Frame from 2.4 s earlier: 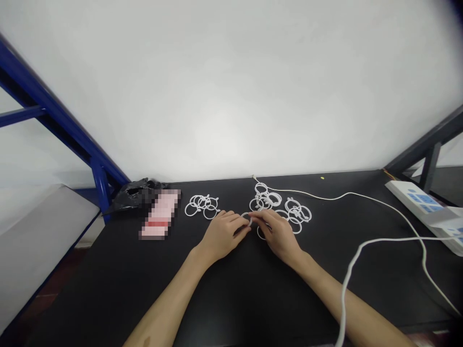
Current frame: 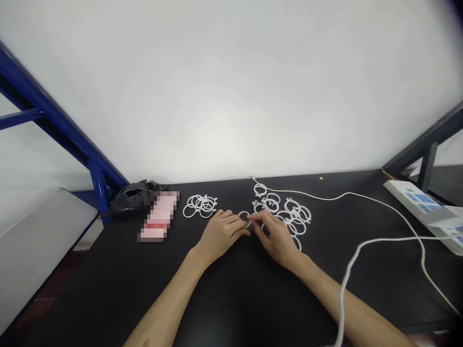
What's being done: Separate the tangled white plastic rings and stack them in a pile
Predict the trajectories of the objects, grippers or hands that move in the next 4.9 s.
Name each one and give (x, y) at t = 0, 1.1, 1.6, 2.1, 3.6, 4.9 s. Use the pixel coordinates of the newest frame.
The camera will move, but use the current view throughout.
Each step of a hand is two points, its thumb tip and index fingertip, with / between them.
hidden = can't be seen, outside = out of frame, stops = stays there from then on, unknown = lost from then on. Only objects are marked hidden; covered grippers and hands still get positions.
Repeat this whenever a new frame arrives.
white plastic ring: hidden hidden (260, 212) (251, 213) (249, 219) (244, 215)
white plastic ring: hidden hidden hidden (254, 216) (250, 232) (250, 232)
left hand: (248, 228)/(244, 229) (206, 203)/(203, 205) (233, 215)/(235, 214) (237, 218)/(241, 208) (243, 216)/(243, 218) (242, 213)/(240, 221)
right hand: (254, 222)/(248, 220) (258, 218)/(258, 215) (258, 217)/(258, 215) (255, 218)/(253, 216) (251, 223)/(249, 219) (256, 223)/(253, 216)

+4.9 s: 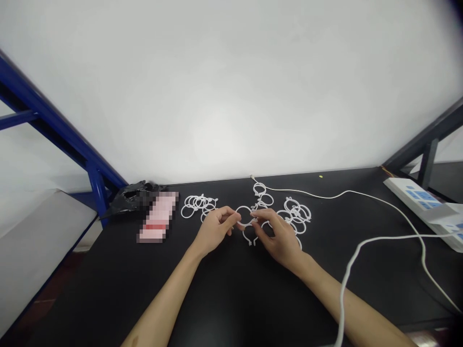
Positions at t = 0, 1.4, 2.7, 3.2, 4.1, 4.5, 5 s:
white plastic ring: (250, 232) (250, 232) (244, 221) (244, 226) hidden hidden hidden
white plastic ring: hidden hidden hidden hidden (259, 209) (248, 216) (245, 216)
left hand: (242, 213)/(240, 221) (251, 232)/(251, 215) (245, 229)/(247, 211) (249, 234)/(249, 217) (227, 212)/(229, 201) (247, 223)/(248, 223) (246, 224)/(247, 228)
right hand: (255, 223)/(253, 216) (253, 225)/(248, 221) (253, 224)/(246, 218) (255, 224)/(249, 225) (262, 214)/(260, 215) (250, 227)/(247, 227) (255, 221)/(251, 212)

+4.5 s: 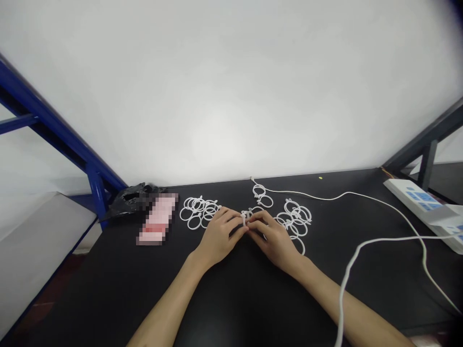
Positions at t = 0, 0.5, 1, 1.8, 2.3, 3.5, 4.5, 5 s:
white plastic ring: (258, 212) (258, 212) (258, 212) (258, 212) (256, 213) (243, 228) hidden hidden
left hand: (245, 226)/(247, 226) (245, 226)/(246, 231) (246, 229)/(246, 232) (219, 210)/(218, 199) (217, 211)/(221, 198) (249, 232)/(247, 215) (207, 210)/(208, 195) (240, 225)/(247, 217)
right hand: (249, 229)/(245, 230) (254, 223)/(250, 215) (253, 224)/(250, 222) (255, 221)/(258, 215) (257, 219)/(257, 221) (251, 228)/(242, 222) (252, 231)/(254, 220) (253, 227)/(245, 222)

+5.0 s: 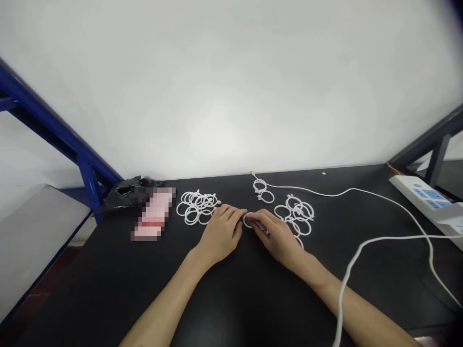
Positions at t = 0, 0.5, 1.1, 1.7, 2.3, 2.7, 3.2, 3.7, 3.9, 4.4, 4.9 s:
white plastic ring: (250, 220) (256, 222) (264, 218) (265, 221) (256, 224) (244, 230) (245, 224) (243, 225) (222, 217) hidden hidden
white plastic ring: (250, 222) (249, 223) (261, 233) (260, 241) (259, 241) (259, 241) (259, 241) (259, 241) (259, 241) (255, 231) (248, 241)
left hand: (240, 221)/(248, 213) (248, 227)/(253, 223) (260, 243)/(262, 247) (260, 241)/(257, 246) (256, 234)/(258, 238) (243, 221)/(243, 220) (253, 232)/(247, 214) (250, 229)/(248, 217) (228, 219)/(226, 206) (236, 229)/(232, 207) (253, 245)/(256, 228)
right hand: (253, 224)/(246, 219) (260, 216)/(253, 212) (271, 210)/(262, 209) (271, 210)/(263, 210) (262, 215)/(257, 214) (257, 229)/(246, 222) (256, 224)/(254, 223) (254, 226)/(251, 225) (258, 244)/(260, 231) (264, 236)/(261, 236) (259, 241)/(254, 240)

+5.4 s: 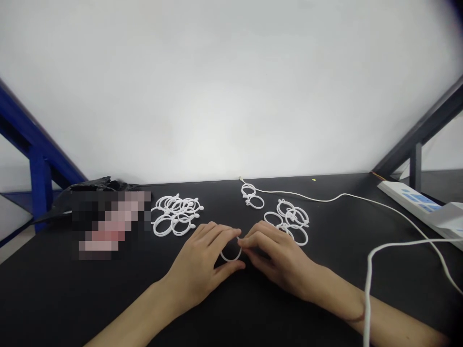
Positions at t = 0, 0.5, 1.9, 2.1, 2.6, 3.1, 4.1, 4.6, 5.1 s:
white plastic ring: (231, 248) (224, 236) (194, 222) (194, 222) (194, 222) hidden hidden hidden hidden
white plastic ring: hidden (277, 245) (240, 239) (239, 241) (237, 241) (195, 214) (201, 223) stops
white plastic ring: hidden hidden hidden hidden hidden hidden (245, 247) (243, 243) (236, 236)
white plastic ring: hidden hidden hidden hidden hidden hidden (254, 246) (257, 242) (264, 228)
left hand: (242, 258)/(241, 234) (230, 240)/(231, 221) (248, 248)/(247, 221) (246, 251)/(246, 222) (246, 252)/(246, 226) (199, 217)/(201, 198) (245, 257)/(249, 232) (244, 253)/(244, 233) (236, 246)/(240, 224)
right hand: (247, 248)/(241, 249) (253, 244)/(254, 236) (256, 241)/(251, 233) (255, 240)/(249, 237) (255, 241)/(248, 237) (271, 237)/(263, 235) (251, 255)/(248, 248) (253, 250)/(247, 243) (263, 231)/(256, 231)

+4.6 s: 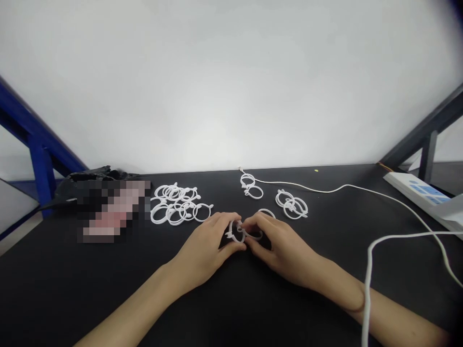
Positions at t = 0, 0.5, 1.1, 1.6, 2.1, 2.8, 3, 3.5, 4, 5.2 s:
white plastic ring: (237, 231) (231, 225) (235, 236) (236, 229) (236, 232) (204, 214) (204, 213) stops
white plastic ring: (252, 230) (261, 217) (264, 218) (264, 218) (264, 218) (262, 219) (260, 221) (252, 232) (239, 218) (238, 228)
left hand: (240, 241)/(241, 222) (232, 234)/(237, 213) (232, 244)/(242, 231) (240, 237)/(237, 213) (241, 242)/(242, 221) (210, 215)/(214, 195) (227, 225)/(233, 209) (248, 241)/(247, 240) (231, 226)/(235, 232) (236, 238)/(242, 231)
right hand: (249, 238)/(243, 231) (260, 220)/(253, 220) (233, 255)/(228, 243) (252, 230)/(241, 224) (250, 232)/(247, 233) (258, 221)/(259, 209) (257, 225)/(255, 211) (250, 235)/(236, 222) (249, 242)/(233, 218) (251, 233)/(245, 229)

